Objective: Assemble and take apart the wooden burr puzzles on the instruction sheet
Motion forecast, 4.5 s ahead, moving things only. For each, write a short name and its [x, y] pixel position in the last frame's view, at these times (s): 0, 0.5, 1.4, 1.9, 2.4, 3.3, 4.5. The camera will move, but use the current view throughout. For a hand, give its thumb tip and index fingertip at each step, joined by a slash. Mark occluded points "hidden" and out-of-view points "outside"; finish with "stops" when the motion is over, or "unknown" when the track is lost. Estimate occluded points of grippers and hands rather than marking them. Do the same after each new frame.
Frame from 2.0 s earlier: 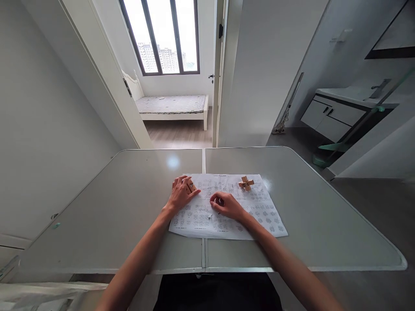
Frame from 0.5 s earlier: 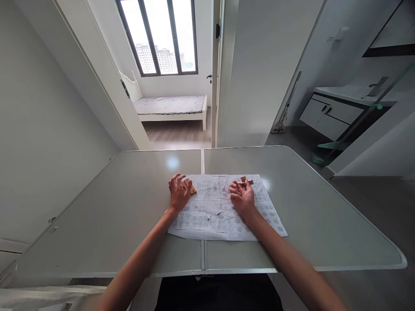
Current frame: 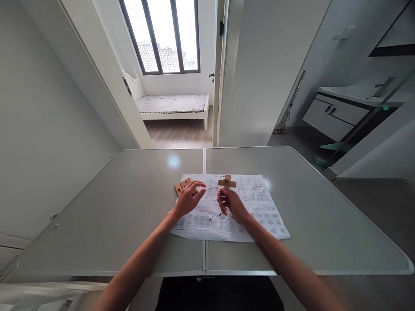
light wooden notched burr bar: [228, 181] [213, 195] [209, 193] [212, 192] [211, 193] [210, 193] [202, 189]
light wooden notched burr bar: [227, 183] [214, 198] [209, 196] stops
light wooden notched burr bar: [227, 184] [214, 199] [210, 197] [212, 197] [212, 197] [212, 196] [217, 194]
left hand: [218, 186]/[219, 184] [224, 201]/[233, 188] [224, 200]/[227, 185] [229, 199]/[226, 182] [228, 198]/[225, 182] [227, 199]/[225, 183] [219, 192]/[216, 180]
right hand: [235, 184]/[234, 195] [223, 200]/[231, 214] [224, 200]/[228, 206] [226, 195]/[226, 193] [227, 194]/[227, 193] [226, 194]/[228, 194] [226, 194]/[225, 190]

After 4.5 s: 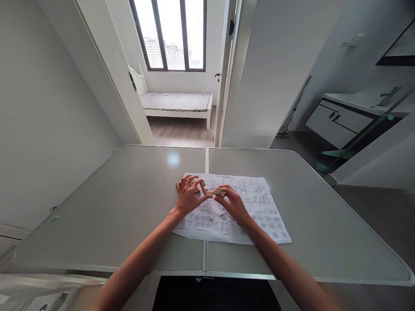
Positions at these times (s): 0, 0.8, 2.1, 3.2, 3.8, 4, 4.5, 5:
light wooden notched burr bar: [213, 194] [213, 193] [211, 191] [214, 191] [217, 191] [211, 184] [205, 193] [211, 195]
light wooden notched burr bar: [220, 194] [220, 192] [219, 191] [224, 190] [235, 190] [233, 182] [221, 189] [214, 195]
left hand: [220, 191]/[219, 179] [223, 189]/[223, 191] [225, 190]/[226, 195] [225, 190]/[227, 195] [225, 191]/[226, 197] [221, 184]/[222, 187] [229, 195]/[227, 190] [223, 194]/[222, 180]
right hand: [228, 194]/[228, 190] [231, 191]/[229, 190] [236, 192]/[229, 184] [243, 187]/[231, 182] [249, 185]/[237, 183] [250, 180]/[244, 182] [236, 185]/[229, 188] [228, 194]/[230, 201]

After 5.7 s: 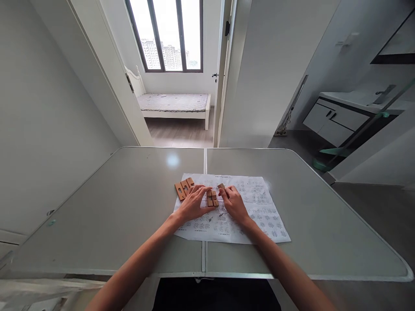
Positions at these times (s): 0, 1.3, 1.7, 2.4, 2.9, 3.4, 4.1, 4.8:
light wooden notched burr bar: [209, 199] [202, 200] [195, 197] [192, 201] stops
light wooden notched burr bar: [214, 198] [205, 200] [199, 196] [198, 200] stops
light wooden notched burr bar: [223, 191] [209, 198] [203, 195] stops
left hand: [227, 205]/[227, 186] [224, 200]/[225, 184] [219, 194]/[221, 188] [185, 177]/[190, 173] stops
right hand: [234, 185]/[232, 192] [229, 192]/[227, 191] [229, 193]/[227, 192] [230, 192]/[231, 199] stops

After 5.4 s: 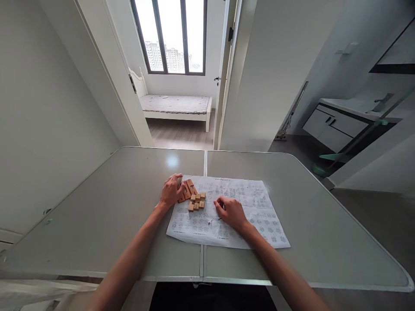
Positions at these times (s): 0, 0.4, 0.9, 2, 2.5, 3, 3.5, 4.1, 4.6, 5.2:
left hand: [198, 179]/[198, 174] [206, 184]/[204, 176] [209, 188]/[206, 177] [207, 189]/[200, 174] [207, 187]/[201, 174] stops

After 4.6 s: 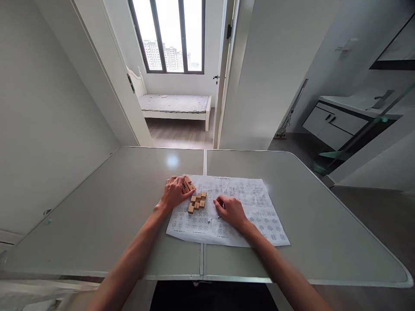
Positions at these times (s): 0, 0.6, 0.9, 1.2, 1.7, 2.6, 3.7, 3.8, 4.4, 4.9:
flat brown slotted wooden slat: hidden hidden [184, 186] [192, 192] [210, 203] [212, 199] [219, 216] [219, 216] [220, 210] [206, 183]
flat brown slotted wooden slat: [185, 187] [187, 186] [188, 183] [199, 190] [216, 202] [218, 194] stops
flat brown slotted wooden slat: [190, 184] [191, 183] [192, 181] [206, 186] [223, 200] [225, 197] [224, 198] [224, 198] [225, 197] [226, 191]
left hand: [208, 186]/[202, 173] [209, 186]/[203, 173] [210, 185]/[203, 169] [223, 193]/[218, 171] [238, 212]/[235, 183] [226, 192]/[230, 190] [229, 214]/[227, 206] [230, 216]/[228, 207] [230, 208]/[225, 207] [218, 183]/[221, 182]
right hand: [229, 197]/[230, 202] [229, 197]/[230, 203] [228, 195]/[230, 203] [236, 185]/[226, 185] [230, 194]/[225, 193] [232, 191]/[226, 188] [234, 194]/[238, 200] [234, 194]/[239, 200] [235, 193]/[239, 196] [238, 184]/[232, 185]

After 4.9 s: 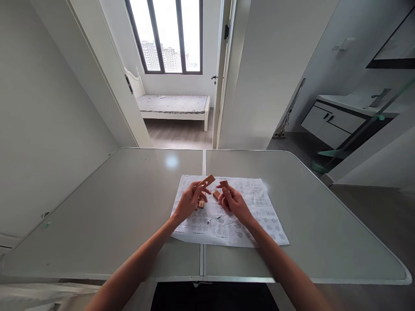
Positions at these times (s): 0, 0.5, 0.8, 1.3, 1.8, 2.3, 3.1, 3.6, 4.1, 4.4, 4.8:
flat brown slotted wooden slat: [205, 184] [212, 188] [212, 189] [213, 191] [206, 186] [208, 187] [209, 188] [211, 189] [212, 189] stops
flat brown slotted wooden slat: [226, 191] [217, 198] [217, 198] [217, 197] [212, 193] stops
left hand: [217, 183]/[220, 182] [221, 190]/[227, 183] [220, 191]/[228, 183] [220, 193]/[228, 186] [215, 187]/[221, 180] [217, 190]/[223, 180] [218, 190]/[225, 181] [218, 191]/[227, 182] [219, 191]/[229, 183] [220, 192]/[230, 183] [222, 194]/[230, 183]
right hand: [238, 184]/[231, 185] [229, 194]/[226, 201] [229, 194]/[226, 200] [229, 194]/[227, 200] [228, 196]/[227, 204] [228, 196]/[226, 202] [227, 197]/[228, 205] stops

